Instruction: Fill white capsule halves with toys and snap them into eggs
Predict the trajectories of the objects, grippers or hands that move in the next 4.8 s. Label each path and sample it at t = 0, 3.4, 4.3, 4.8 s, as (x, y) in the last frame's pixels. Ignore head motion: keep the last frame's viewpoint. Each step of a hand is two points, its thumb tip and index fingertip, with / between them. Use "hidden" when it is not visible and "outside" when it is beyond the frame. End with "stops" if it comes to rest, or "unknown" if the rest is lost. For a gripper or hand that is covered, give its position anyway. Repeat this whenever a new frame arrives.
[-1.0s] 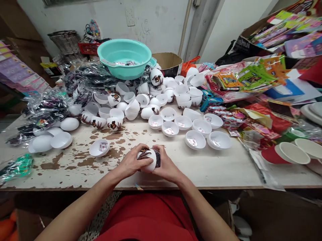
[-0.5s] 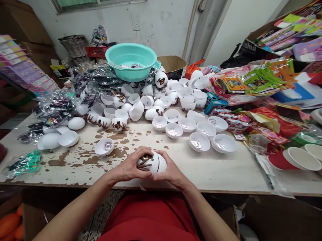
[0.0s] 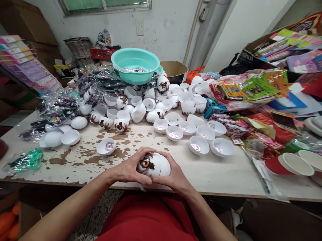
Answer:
dark toy in clear plastic bag: hidden (124, 120) (161, 161) (146, 157)
left hand: (152, 183)/(156, 154) (121, 121)/(117, 116) (158, 158)/(155, 152) (148, 147)/(145, 152)
right hand: (152, 178)/(156, 154) (218, 173)/(233, 164) (166, 147)/(164, 143) (159, 147)/(151, 148)

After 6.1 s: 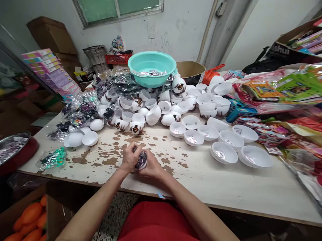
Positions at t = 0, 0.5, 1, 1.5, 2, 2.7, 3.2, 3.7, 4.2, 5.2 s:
dark toy in clear plastic bag: (141, 159) (155, 159) (161, 161) (168, 164) (176, 160) (178, 166) (176, 169) (175, 166) (171, 176) (174, 166)
plain white capsule half: (143, 162) (161, 161) (172, 165) (171, 170) (176, 166) (186, 170) (184, 173) (179, 178) (173, 189) (180, 170)
capsule half with dinosaur print: (137, 127) (137, 127) (137, 127) (137, 127) (138, 124) (166, 155) (164, 156) (160, 161) (165, 168) (162, 167)
left hand: (141, 146)/(140, 151) (157, 146)/(154, 146) (167, 171)/(169, 159) (174, 160)/(176, 155) (142, 129)/(133, 123) (166, 161)/(167, 144) (167, 165)/(167, 147) (163, 166)/(155, 151) (166, 172)/(168, 157) (165, 173)/(159, 155)
right hand: (138, 169)/(139, 151) (151, 172)/(155, 147) (160, 176)/(161, 146) (157, 176)/(157, 159) (172, 167)/(174, 156) (173, 174)/(175, 162) (175, 178)/(173, 166) (175, 170)/(170, 159) (166, 183)/(161, 171) (173, 176)/(170, 157)

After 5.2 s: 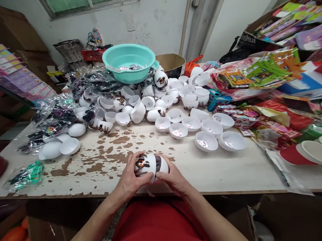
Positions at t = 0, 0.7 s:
right hand: (156, 174)/(155, 155) (156, 181)/(158, 153)

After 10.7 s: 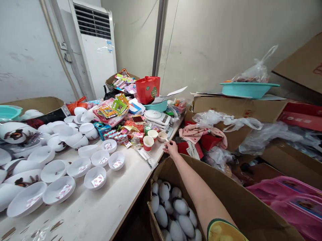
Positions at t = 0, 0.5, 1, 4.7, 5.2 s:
right hand: (166, 140)/(166, 141) (161, 143)/(161, 144) (129, 207)/(137, 192) unknown

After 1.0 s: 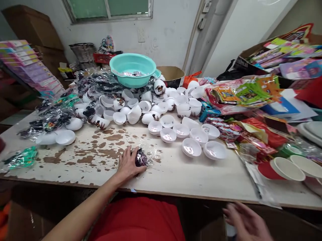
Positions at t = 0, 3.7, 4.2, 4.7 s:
dark purple toy in clear plastic bag: (142, 158) hidden (175, 173) (161, 169)

